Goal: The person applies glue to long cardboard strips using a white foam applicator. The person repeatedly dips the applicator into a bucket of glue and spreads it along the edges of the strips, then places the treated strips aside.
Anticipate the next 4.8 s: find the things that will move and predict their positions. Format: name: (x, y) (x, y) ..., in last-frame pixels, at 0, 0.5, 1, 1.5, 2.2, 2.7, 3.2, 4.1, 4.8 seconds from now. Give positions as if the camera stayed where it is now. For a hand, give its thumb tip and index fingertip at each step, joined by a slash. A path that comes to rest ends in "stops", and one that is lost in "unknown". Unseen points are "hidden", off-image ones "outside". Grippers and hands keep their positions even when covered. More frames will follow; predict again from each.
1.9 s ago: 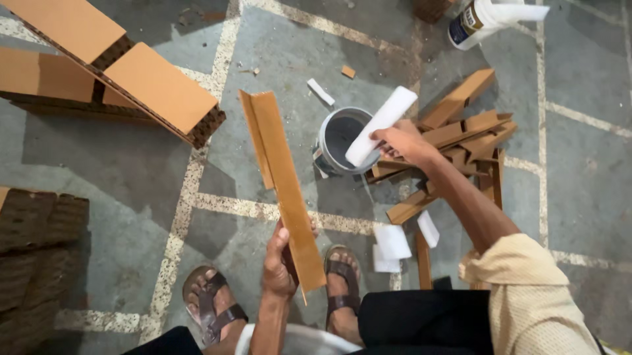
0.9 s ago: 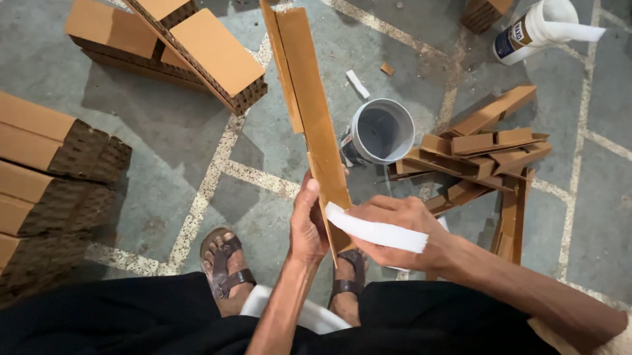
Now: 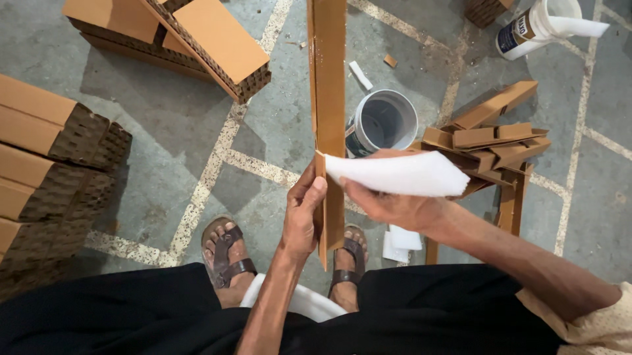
white foam applicator: (397, 174) (388, 204) (416, 157) (391, 167) (416, 178) (370, 240) (421, 87) (414, 94) (464, 119)
notched cardboard angle strip: (329, 133) (303, 147) (308, 157) (309, 153) (294, 153) (291, 139) (286, 150) (308, 168) (328, 128)
left hand: (321, 181)/(326, 155) (297, 178)/(319, 164) (309, 185)/(321, 165) (308, 191)/(317, 160) (297, 186)/(312, 160) (299, 181)/(310, 152) (276, 172)/(295, 160) (296, 171)/(319, 170) (308, 145)/(337, 132)
right hand: (356, 177)/(355, 172) (351, 229)/(351, 214) (365, 197)/(367, 177) (353, 186)/(348, 173) (369, 200)/(360, 184) (360, 251)/(342, 236) (409, 118)/(410, 105) (403, 106)/(401, 108) (445, 151)/(438, 145)

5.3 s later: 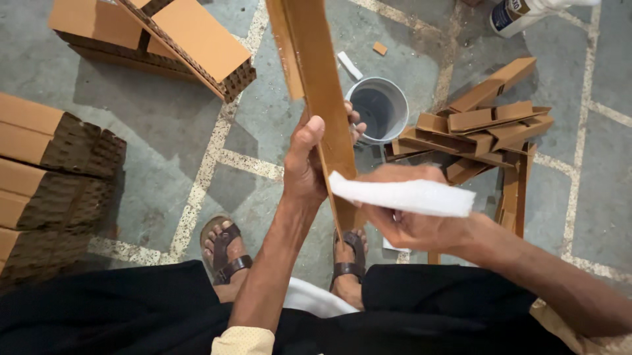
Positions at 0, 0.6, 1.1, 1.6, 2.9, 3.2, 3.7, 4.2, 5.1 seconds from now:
white foam applicator: (403, 195) (407, 201) (385, 240) (401, 213) (417, 246) (411, 209) (451, 211) (391, 220) (408, 165)
notched cardboard angle strip: (324, 106) (325, 106) (280, 99) (275, 91) (262, 90) (272, 91) (267, 92) (295, 103) (279, 107)
left hand: (314, 121)/(337, 98) (319, 125)/(340, 103) (275, 121)/(295, 91) (264, 116)/(292, 86) (250, 108)/(274, 81) (261, 118)/(287, 88) (249, 118)/(281, 94) (288, 127)/(311, 99) (241, 120)/(302, 104)
right hand: (360, 204)/(349, 186) (366, 184)/(354, 153) (360, 242)/(341, 218) (372, 207)/(355, 172) (383, 235)/(365, 218) (383, 203)/(364, 168) (398, 217)/(377, 181) (360, 200)/(349, 172) (380, 212)/(365, 204)

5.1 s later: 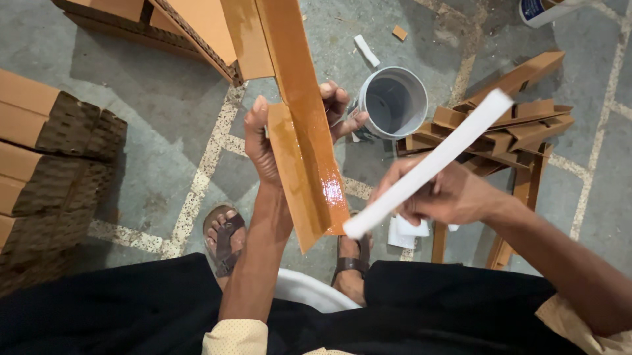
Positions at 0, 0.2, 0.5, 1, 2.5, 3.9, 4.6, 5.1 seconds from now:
white foam applicator: (430, 165) (433, 183) (501, 95) (436, 52) (412, 101) (316, 155) (305, 153) (329, 154)
notched cardboard angle strip: (295, 94) (292, 91) (304, 144) (305, 195) (261, 139) (248, 145) (242, 165) (249, 147)
left hand: (252, 105)/(321, 92) (254, 103)/(321, 96) (280, 124)/(321, 129) (280, 169)/(305, 171) (221, 159)/(217, 136) (237, 167)/(220, 145) (251, 171)/(236, 154) (243, 165)/(225, 146)
right hand: (395, 213)/(379, 204) (418, 232)/(397, 224) (440, 143)/(429, 145) (409, 82)/(410, 71) (402, 109)/(403, 112) (287, 157)/(288, 158) (271, 161)/(276, 149) (299, 154)/(298, 158)

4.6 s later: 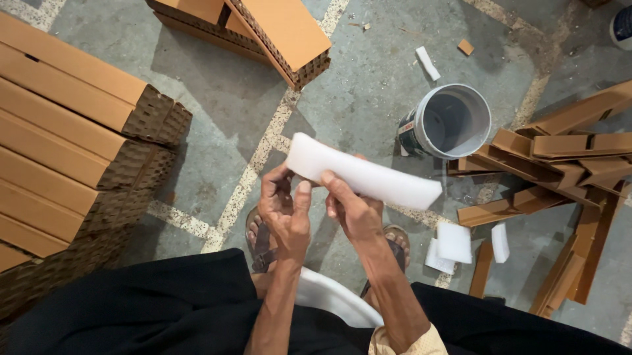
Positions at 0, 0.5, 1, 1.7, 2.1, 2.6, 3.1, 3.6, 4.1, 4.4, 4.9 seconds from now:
white foam applicator: (363, 175) (384, 173) (370, 185) (392, 148) (385, 147) (407, 160) (378, 173) (368, 157) (370, 129) (334, 105) (313, 92)
notched cardboard angle strip: (299, 179) (308, 162) (303, 162) (323, 167) (326, 171) (325, 158) (323, 149) (305, 136) (344, 181) (341, 179) (341, 178)
left hand: (307, 186)/(294, 167) (301, 181)/(286, 159) (301, 186)/(287, 165) (302, 188)/(297, 159) (309, 190)/(301, 161) (308, 173)/(306, 148) (302, 163)/(305, 144) (335, 172)/(340, 161) (332, 191)/(350, 189) (335, 197)/(350, 199) (339, 203)/(354, 206)
right hand: (329, 179)/(334, 167) (353, 171)/(352, 174) (335, 178)/(341, 175) (380, 151)/(377, 154) (372, 153)/(366, 157) (369, 158)/(374, 150) (358, 167)/(357, 166) (349, 168)/(351, 158) (360, 158)/(365, 149) (336, 124)/(331, 117) (326, 104)/(318, 94)

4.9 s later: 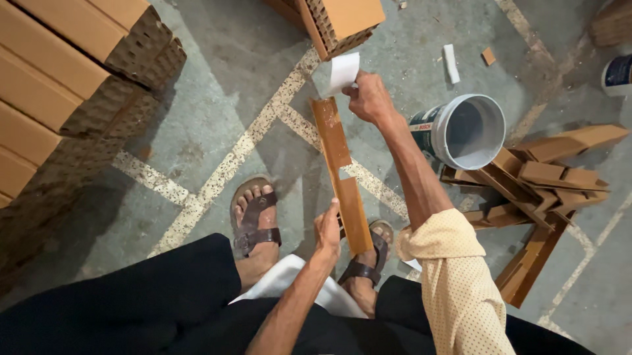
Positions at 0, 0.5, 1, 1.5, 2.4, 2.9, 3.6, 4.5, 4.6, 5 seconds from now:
white foam applicator: (342, 74) (340, 70) (340, 77) (356, 116) (360, 134) (365, 160) (382, 196) (375, 159) (374, 160) (371, 189)
left hand: (334, 202)/(347, 207) (330, 201)/(345, 208) (331, 199)/(345, 208) (337, 197)/(346, 212) (336, 196)/(348, 202) (338, 195)/(346, 199) stops
right hand: (352, 92)/(346, 79) (348, 86)/(343, 75) (354, 100)/(345, 91) (367, 137)/(358, 132) (382, 154)/(369, 142) (370, 173)/(360, 166) (393, 210)/(378, 205) (359, 178)/(364, 175) (358, 179)/(363, 175) (383, 205)/(373, 196)

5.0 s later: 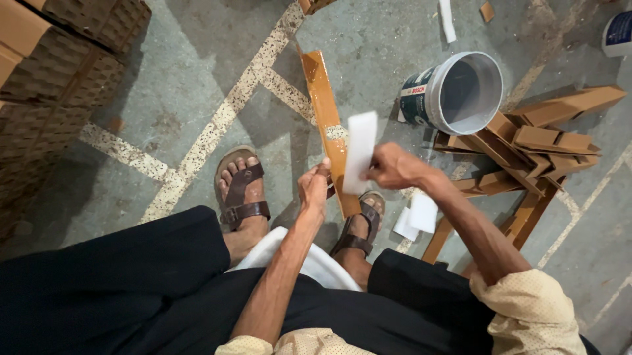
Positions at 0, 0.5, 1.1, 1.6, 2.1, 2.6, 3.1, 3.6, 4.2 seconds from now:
white foam applicator: (359, 153) (356, 133) (371, 205) (370, 136) (491, 211) outside outside outside outside
notched cardboard angle strip: (329, 133) (330, 131) (329, 134) (329, 138) (357, 137) outside stops
notched cardboard angle strip: hidden hidden hidden hidden hidden (562, 172) (562, 172) (524, 176) (421, 171)
left hand: (325, 161)/(333, 162) (325, 160)/(335, 163) (323, 158)/(334, 160) (321, 158)/(330, 159) (339, 148)/(339, 125) (359, 26)/(351, 40) (472, 185)/(491, 159) (443, 167)/(457, 158) (352, 105)/(336, 102)
right hand: (372, 169)/(362, 160) (357, 150)/(346, 144) (375, 220)/(368, 214) (370, 150)/(361, 146) (484, 234)/(469, 217) outside outside outside outside

